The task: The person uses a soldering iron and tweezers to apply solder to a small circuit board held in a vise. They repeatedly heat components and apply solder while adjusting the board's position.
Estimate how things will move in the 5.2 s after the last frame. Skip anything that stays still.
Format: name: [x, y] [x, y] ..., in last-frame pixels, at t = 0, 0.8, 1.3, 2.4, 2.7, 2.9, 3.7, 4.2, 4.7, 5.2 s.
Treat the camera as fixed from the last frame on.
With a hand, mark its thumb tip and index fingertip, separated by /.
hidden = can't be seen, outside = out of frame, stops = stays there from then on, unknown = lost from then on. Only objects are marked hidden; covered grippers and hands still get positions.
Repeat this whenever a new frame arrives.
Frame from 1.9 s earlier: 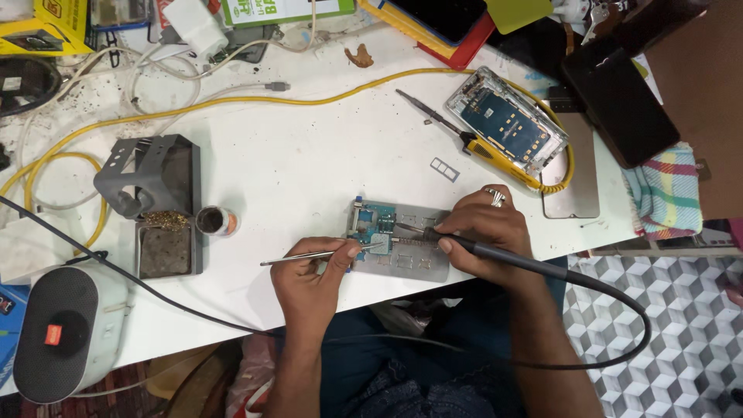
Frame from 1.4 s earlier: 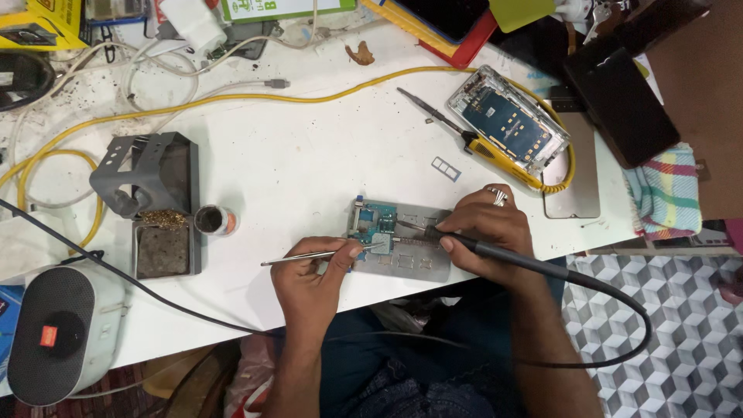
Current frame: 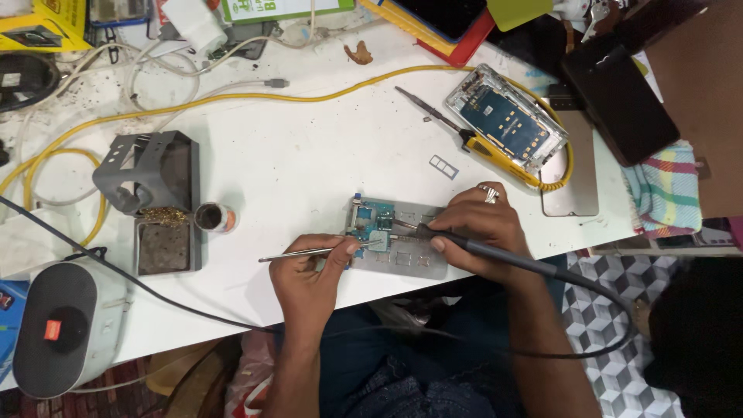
dark gray soldering iron: [478, 248] [477, 247] [484, 247] [502, 214] [504, 220] [502, 222] [493, 239] [494, 235] [489, 217] [472, 237]
metal tweezers: [317, 251] [318, 250] [317, 251] [293, 251] [294, 255] [296, 256] [302, 251] [295, 254] [290, 238] [290, 235]
left hand: [351, 244]/[343, 240] [351, 244]/[343, 240] [352, 243]/[343, 240] [302, 241]/[307, 230] [320, 246]/[311, 232] [323, 249]/[310, 233] [330, 246]/[319, 232] [324, 246]/[315, 231] [324, 232]/[316, 219] [322, 228]/[314, 216]
right hand: [433, 245]/[436, 229] [430, 244]/[433, 228] [440, 245]/[442, 229] [476, 213]/[482, 194] [474, 221]/[478, 198] [475, 224]/[478, 199] [462, 237]/[463, 213] [463, 227]/[464, 202] [458, 211]/[462, 188] [437, 250]/[446, 231]

